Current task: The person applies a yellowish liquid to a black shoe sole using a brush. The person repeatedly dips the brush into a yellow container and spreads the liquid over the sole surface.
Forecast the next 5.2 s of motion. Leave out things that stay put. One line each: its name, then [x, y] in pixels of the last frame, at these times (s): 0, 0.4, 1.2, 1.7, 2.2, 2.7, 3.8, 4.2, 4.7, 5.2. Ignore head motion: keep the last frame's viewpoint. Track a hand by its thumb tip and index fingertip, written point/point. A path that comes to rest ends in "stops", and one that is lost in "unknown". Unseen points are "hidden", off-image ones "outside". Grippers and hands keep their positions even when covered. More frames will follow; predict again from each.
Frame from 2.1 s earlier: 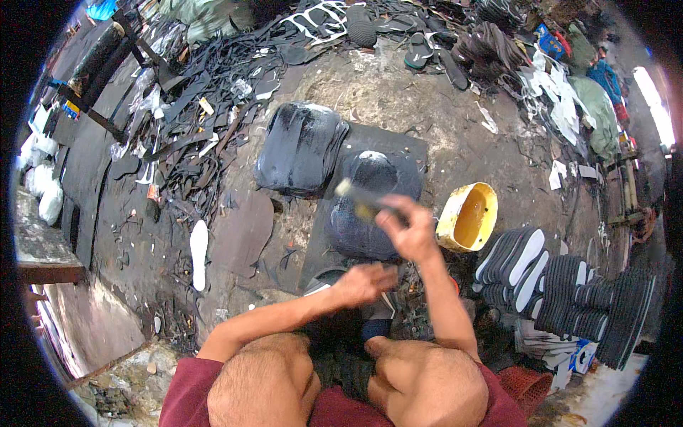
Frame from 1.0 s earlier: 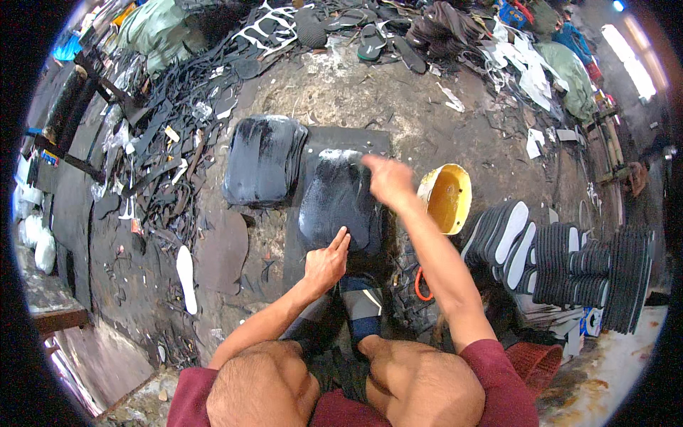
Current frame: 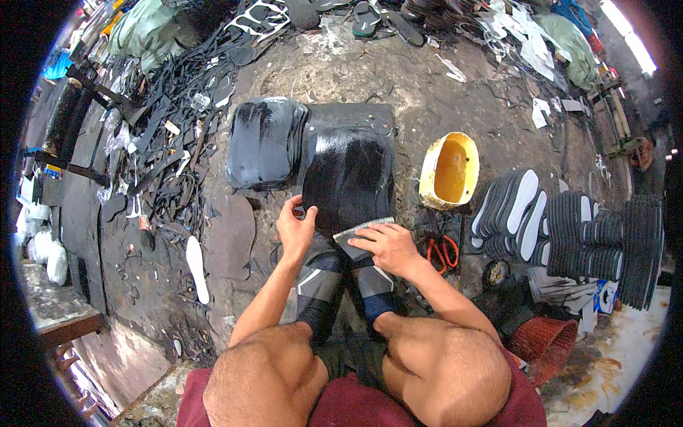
flat dark glue spreader: [361, 237] [480, 159] [480, 173] [457, 159] [483, 172] [420, 87] [320, 195] [331, 193] [354, 147] [368, 161]
black rubber sole sheet: [347, 181] [346, 178] [263, 142] stops
left hand: [311, 209]/[298, 197] [349, 225]/[366, 201] [270, 191]/[264, 189] [337, 211]/[341, 236] [347, 231]/[347, 209] [348, 238]/[350, 214] [365, 257]/[378, 235] [380, 271]/[392, 256] [366, 239]/[372, 226] [360, 230]/[363, 214]
right hand: [369, 248]/[354, 237] [481, 169]/[488, 159] [484, 182]/[490, 174] [458, 167]/[469, 155] [497, 175]/[490, 162] [433, 94]/[443, 71] [338, 194]/[326, 189] [358, 207]/[340, 195] [380, 144]/[363, 142] [382, 169]/[377, 150]

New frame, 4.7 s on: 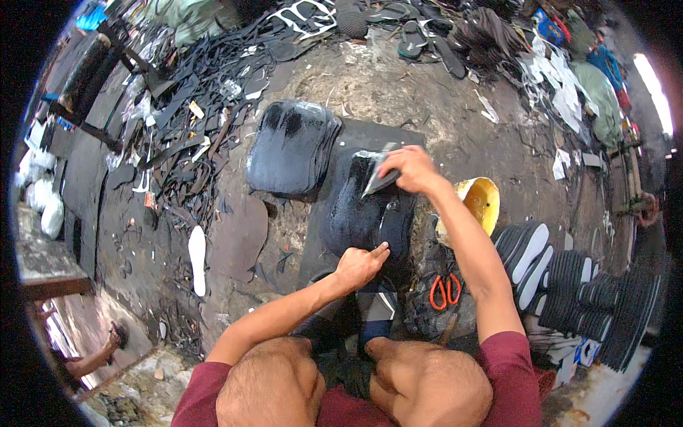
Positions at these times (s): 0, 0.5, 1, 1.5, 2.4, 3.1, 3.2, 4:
flat dark glue spreader: [382, 172] [394, 190] [366, 233] [377, 249] [380, 158] [358, 178] [330, 228] [384, 153]
black rubber sole sheet: [368, 203] [368, 203] [368, 203] [297, 148] [291, 150] stops
left hand: [376, 264]/[384, 252] [372, 255]/[378, 240] [323, 213]/[317, 194] [269, 168]/[252, 152] [358, 266]/[370, 248] [358, 262]/[375, 242] [378, 295]/[400, 280] [367, 262]/[375, 243]
right hand: [408, 174]/[391, 168] [406, 200]/[404, 181] [386, 238]/[372, 229] [400, 268]/[386, 246] [380, 161]/[384, 146] [366, 187]/[363, 175] [346, 231]/[338, 224] [398, 165]/[379, 155]

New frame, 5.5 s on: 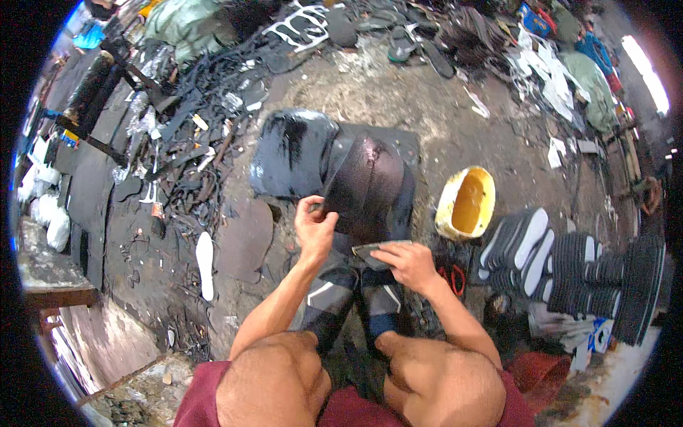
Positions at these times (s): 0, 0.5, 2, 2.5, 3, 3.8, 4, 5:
flat dark glue spreader: [378, 253] [402, 166] [337, 157] [357, 166] [336, 217] [401, 164] [399, 206] [364, 193]
black rubber sole sheet: [364, 187] [286, 147] stops
left hand: [330, 212]/[316, 197] [315, 217]/[313, 200] [362, 262]/[373, 245] [361, 254]/[378, 232] [385, 293]/[401, 282] [368, 251]/[375, 236] [365, 252]/[375, 234] [330, 228]/[327, 215]
right hand: [395, 263]/[376, 251] [409, 181]/[407, 164] [350, 167]/[342, 160] [365, 175]/[358, 165] [353, 231]/[347, 212] [416, 174]/[401, 163] [415, 212]/[405, 198] [381, 192]/[371, 178]

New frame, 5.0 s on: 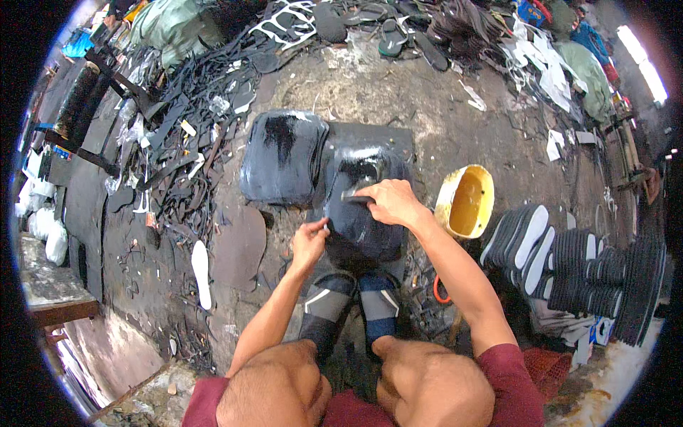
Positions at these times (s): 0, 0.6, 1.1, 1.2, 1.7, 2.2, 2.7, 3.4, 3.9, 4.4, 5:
flat dark glue spreader: [357, 196] [361, 248] [459, 201] [458, 204] [470, 203] [395, 174] [323, 191] [326, 237] [387, 135] [380, 168] [392, 181]
black rubber sole sheet: [367, 200] [367, 199] [322, 154] [290, 139] [282, 156] stops
left hand: [325, 232]/[322, 218] [322, 232]/[320, 220] [292, 169]/[274, 149] [264, 167]/[248, 153] [253, 186]/[264, 200] [360, 259]/[372, 240] [354, 264]/[366, 246] [378, 306]/[398, 290] [367, 259]/[377, 241] [364, 262]/[371, 246] [364, 250]/[371, 233]
right hand: [375, 194]/[365, 179] [370, 255]/[355, 247] [455, 210]/[462, 197] [452, 212]/[458, 199] [463, 213]/[468, 204] [399, 173]/[406, 160] [337, 190]/[325, 186] [344, 245]/[331, 236] [398, 158]/[383, 141] [397, 169]/[378, 168] [401, 197]/[401, 182]

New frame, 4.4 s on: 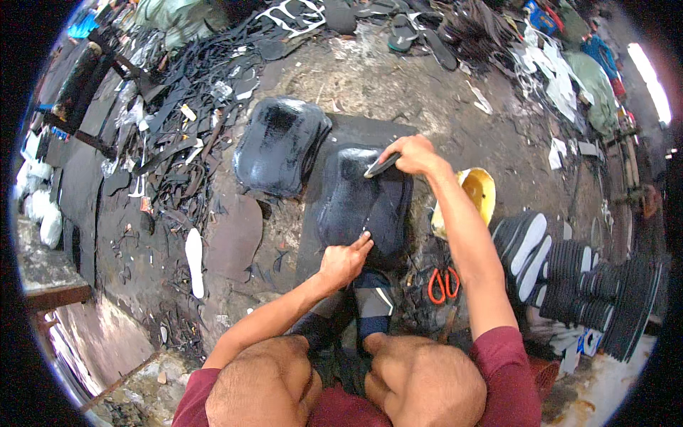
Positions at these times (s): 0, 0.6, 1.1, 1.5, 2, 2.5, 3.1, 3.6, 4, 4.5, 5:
flat dark glue spreader: [382, 164] [394, 178] [377, 179] [330, 214] [352, 242] [474, 197] [513, 196] [528, 189] [502, 207] [457, 115] [353, 143]
black rubber sole sheet: [362, 201] [362, 201] [362, 201] [362, 201] [362, 201] [358, 176] [279, 145] stops
left hand: [361, 258]/[369, 242] [361, 246]/[369, 229] [328, 246]/[320, 229] [338, 254]/[327, 233] [322, 253]/[323, 235] [327, 190]/[306, 178] [306, 220]/[298, 195] [356, 270]/[357, 256] [344, 234]/[351, 255] [365, 267]/[367, 247] [353, 258]/[363, 242]
right hand: [399, 167]/[381, 163] [401, 195]/[403, 180] [392, 213]/[382, 200] [352, 204]/[336, 199] [368, 249]/[353, 239] [472, 209]/[480, 196] [506, 205]/[523, 198] [519, 191]/[532, 185] [518, 205]/[507, 193] [468, 120]/[481, 96] [363, 153]/[361, 142]

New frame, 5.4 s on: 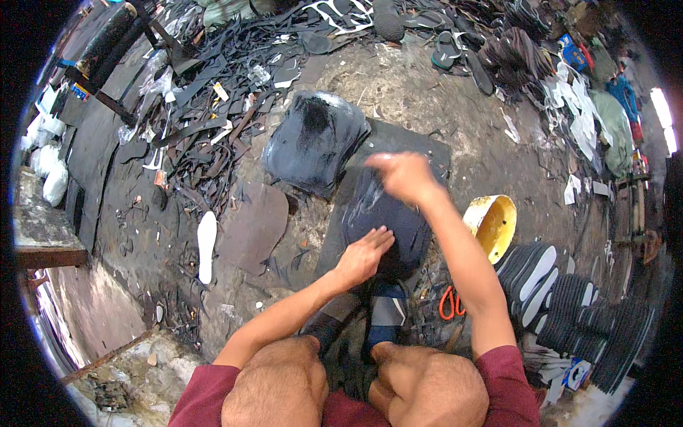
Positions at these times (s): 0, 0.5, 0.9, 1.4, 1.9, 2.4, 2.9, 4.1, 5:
flat dark glue spreader: [374, 167] [348, 249] [402, 189] [421, 182] [427, 216] [386, 228] [480, 234] [499, 231] [340, 224]
black rubber sole sheet: [386, 212] [386, 212] [386, 212] [386, 212] [386, 212] [386, 212] [390, 207] [318, 145] [315, 142]
left hand: [375, 258]/[390, 240] [388, 322]/[407, 312] [387, 271]/[403, 251] [374, 268]/[390, 258] [380, 263]/[393, 253] [344, 234]/[344, 220] [357, 242]/[364, 222] [308, 194]/[312, 176] [377, 266]/[387, 248]
right hand: [381, 186]/[366, 174] [362, 254]/[347, 246] [428, 204]/[411, 191] [437, 186]/[423, 180] [434, 224]/[439, 204] [403, 236]/[390, 230] [474, 247]/[479, 232] [498, 236]/[505, 227] [359, 217]/[343, 211]

